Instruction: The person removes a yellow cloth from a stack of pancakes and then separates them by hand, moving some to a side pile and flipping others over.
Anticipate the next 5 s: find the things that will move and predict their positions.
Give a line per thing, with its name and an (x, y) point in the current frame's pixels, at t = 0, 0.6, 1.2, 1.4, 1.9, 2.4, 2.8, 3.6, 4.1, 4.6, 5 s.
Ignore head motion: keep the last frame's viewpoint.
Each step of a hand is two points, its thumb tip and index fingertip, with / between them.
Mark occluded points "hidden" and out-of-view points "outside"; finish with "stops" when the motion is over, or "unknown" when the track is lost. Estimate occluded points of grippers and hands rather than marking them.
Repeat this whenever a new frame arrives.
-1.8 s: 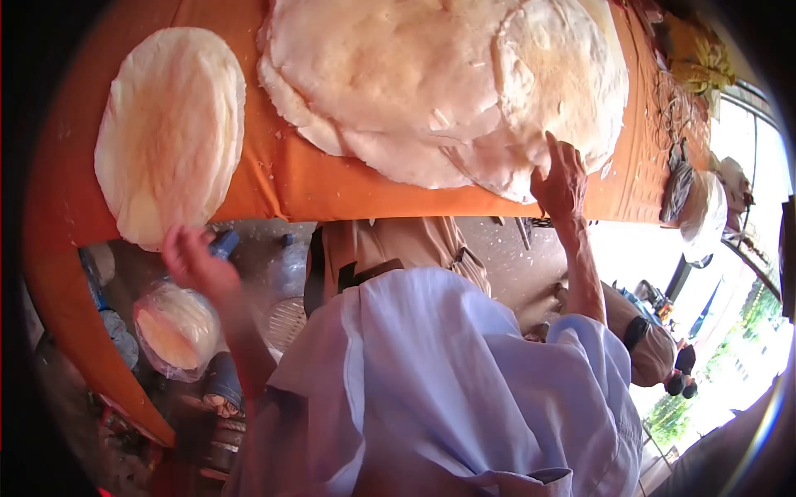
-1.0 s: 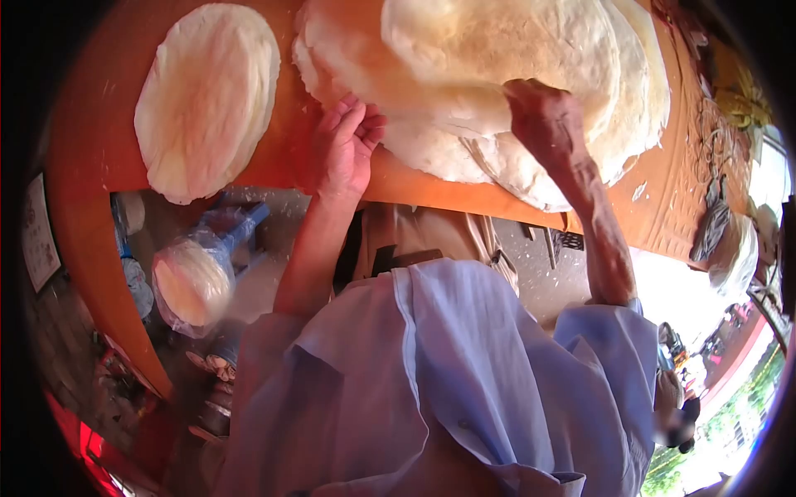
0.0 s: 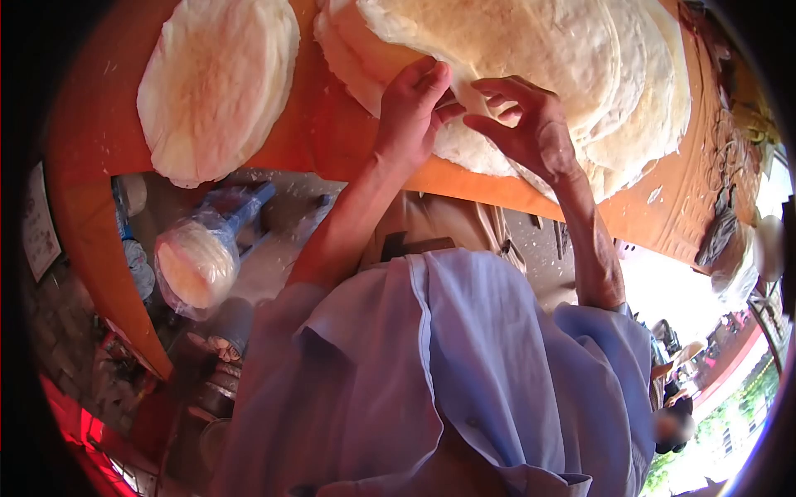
large thin round pancake: (491, 47) (487, 54) (493, 79) (500, 86) (414, 71) (451, 82) (491, 102) (462, 36) (464, 45) (474, 47) (471, 44)
left hand: (441, 70)/(447, 66) (456, 93)/(452, 86) (428, 123)/(427, 112) (416, 120)/(412, 116) (384, 135)/(379, 120) (388, 157)/(398, 145) (388, 142)/(395, 120) (373, 101)/(386, 97) (408, 101)/(416, 98) (418, 89)/(434, 77) (426, 118)/(432, 107)
right hand: (478, 117)/(479, 88) (475, 95)/(475, 95) (588, 38)/(590, 32) (632, 17)/(632, 15) (624, 44)/(611, 25) (429, 161)/(425, 164) (464, 214)/(458, 162) (559, 34)/(521, 20) (539, 88)/(506, 59) (509, 37)/(501, 33) (520, 67)/(502, 60)

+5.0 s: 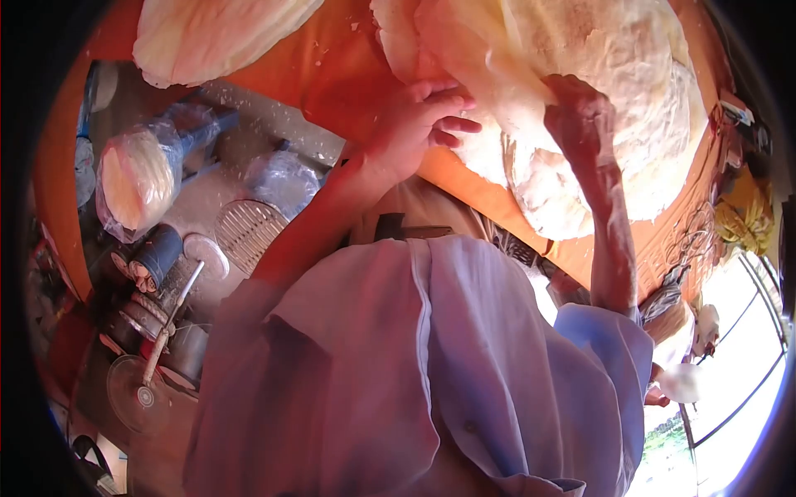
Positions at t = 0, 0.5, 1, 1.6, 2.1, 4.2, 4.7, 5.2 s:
large thin round pancake: (535, 50) (533, 59) (536, 69) (577, 83) (630, 95) outside stops
left hand: (457, 98)/(463, 89) (469, 87)/(470, 85) (502, 78)/(499, 65) (469, 73)/(482, 55) (463, 22)/(473, 6) (150, 44)/(147, 39) unknown
right hand: (569, 93)/(557, 79) (558, 113)/(548, 92) (619, 160)/(606, 148) (677, 136)/(683, 126) unknown

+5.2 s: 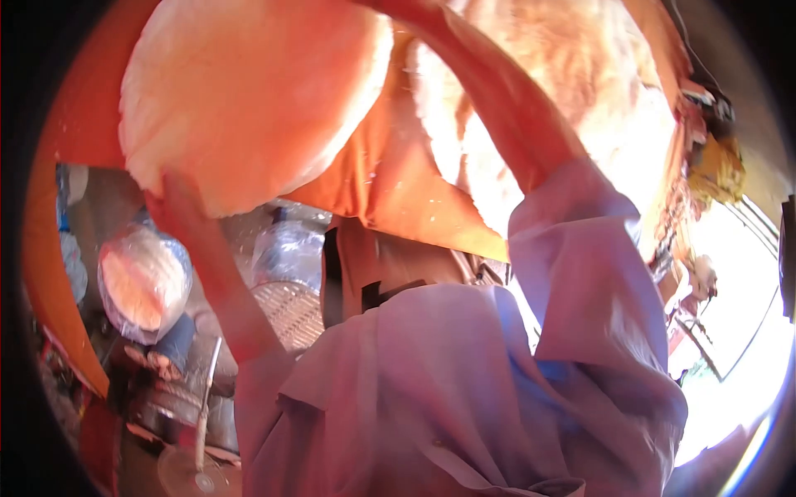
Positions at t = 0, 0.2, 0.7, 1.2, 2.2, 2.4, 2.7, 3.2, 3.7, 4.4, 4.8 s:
large thin round pancake: (255, 93) (265, 72) stops
large browned round pancake: hidden (582, 79) (549, 78) (615, 148) (587, 177) (611, 194) (609, 172) (576, 157) (588, 178) (613, 173) (606, 191)
left hand: (170, 174)/(149, 162) (163, 211)/(166, 191) (349, 236)/(347, 225) (529, 212)/(528, 204) (571, 202)/(569, 208) (582, 196)/(584, 205) (579, 197)/(579, 195) (543, 200)/(534, 189) (573, 198)/(576, 197) (578, 227)/(573, 218) (582, 225)/(577, 221)
right hand: outside (542, 60)/(545, 41) (631, 139)/(621, 141) (694, 180)/(685, 174) (626, 190)/(633, 189) (622, 213)/(655, 207) (650, 188)/(648, 181) (600, 210)/(598, 198) (576, 211)/(591, 194) (621, 217)/(620, 206) (611, 234)/(614, 222)

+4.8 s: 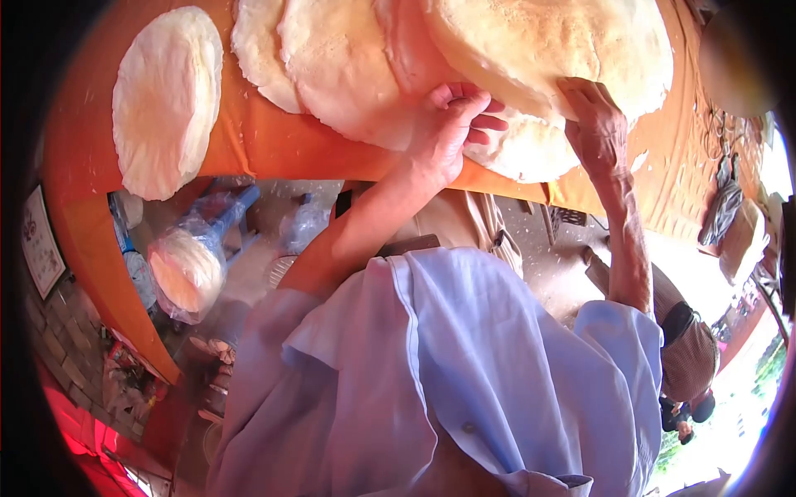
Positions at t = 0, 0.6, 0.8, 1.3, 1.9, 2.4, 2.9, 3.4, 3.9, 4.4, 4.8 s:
large browned round pancake: (529, 43) (520, 32) (629, 37) (583, 38) (537, 43) (522, 39) (520, 37) (522, 38) (607, 41) (531, 80) (532, 93)
left hand: (484, 94)/(482, 94) (506, 88)/(513, 79) (522, 83)/(520, 71) (497, 93)/(496, 83) (467, 94)/(468, 88) (461, 83)/(466, 79) (481, 80)/(482, 88) (496, 101)/(498, 107) (464, 134)/(470, 128) (433, 131)/(436, 122) (459, 137)/(467, 145)
right hand: (578, 109)/(566, 83) (574, 85)/(566, 61) (652, 70)/(645, 44) (732, 83)/(730, 79) (561, 97)/(555, 81) (549, 83)/(543, 73) (508, 98)/(526, 59) (538, 90)/(541, 65) (618, 84)/(608, 61) (549, 147)/(542, 124) (523, 145)/(519, 137)

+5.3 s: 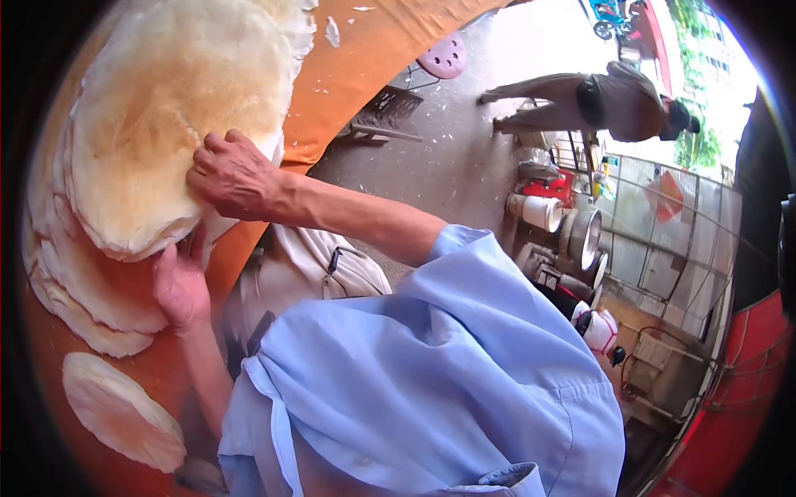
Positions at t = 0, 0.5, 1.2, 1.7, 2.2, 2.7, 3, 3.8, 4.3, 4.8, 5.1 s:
large browned round pancake: (174, 130) (157, 113) (137, 189) (137, 206) (128, 203) (117, 215) (114, 217) (175, 112) (187, 109) (174, 132) (167, 160)
left hand: (167, 248)/(167, 214) (164, 276)/(167, 219) (133, 282)/(117, 259) (129, 296)/(121, 278) (106, 285)/(106, 272) (102, 291)/(103, 276) (96, 327)/(95, 293) (152, 255)/(162, 242) (157, 220)/(161, 201) (119, 241)/(120, 220) (127, 278)/(113, 254)
right hand: (213, 199)/(209, 183) (182, 222)/(190, 213) (306, 85)/(280, 106) (199, 87)/(211, 91) (175, 82)/(189, 100) (132, 107)/(143, 107) (118, 31)/(125, 32) (263, 72)/(265, 78) (274, 93)/(273, 95) (294, 96)/(291, 111) (287, 85)/(263, 101)

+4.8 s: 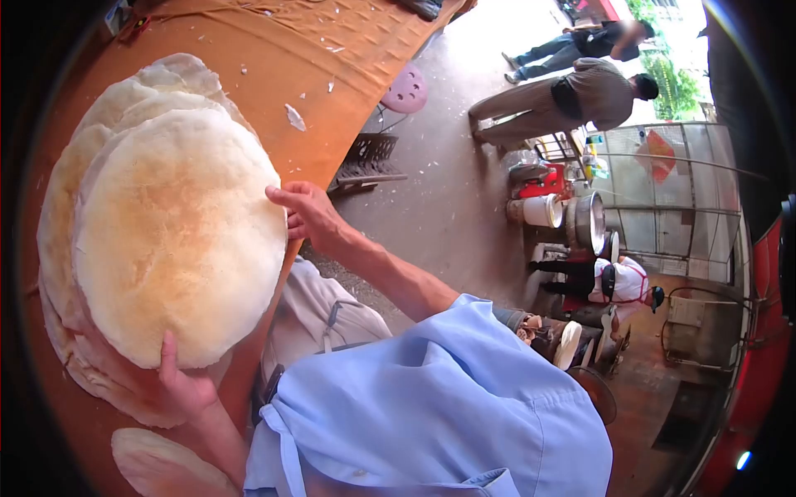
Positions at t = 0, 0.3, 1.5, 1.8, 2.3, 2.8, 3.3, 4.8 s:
large browned round pancake: (180, 242) (180, 265) (137, 321) (155, 477) (185, 464) (183, 472) (176, 484) (170, 481)
pale round pancake: hidden hidden hidden hidden (133, 368) (133, 368) (133, 368) (169, 256)
left hand: (158, 336)/(153, 318) (169, 364)/(151, 345) (128, 420)/(118, 408) outside outside outside outside outside
right hand: (270, 191)/(272, 202) (261, 184)/(247, 198) (93, 221)/(94, 183) unknown

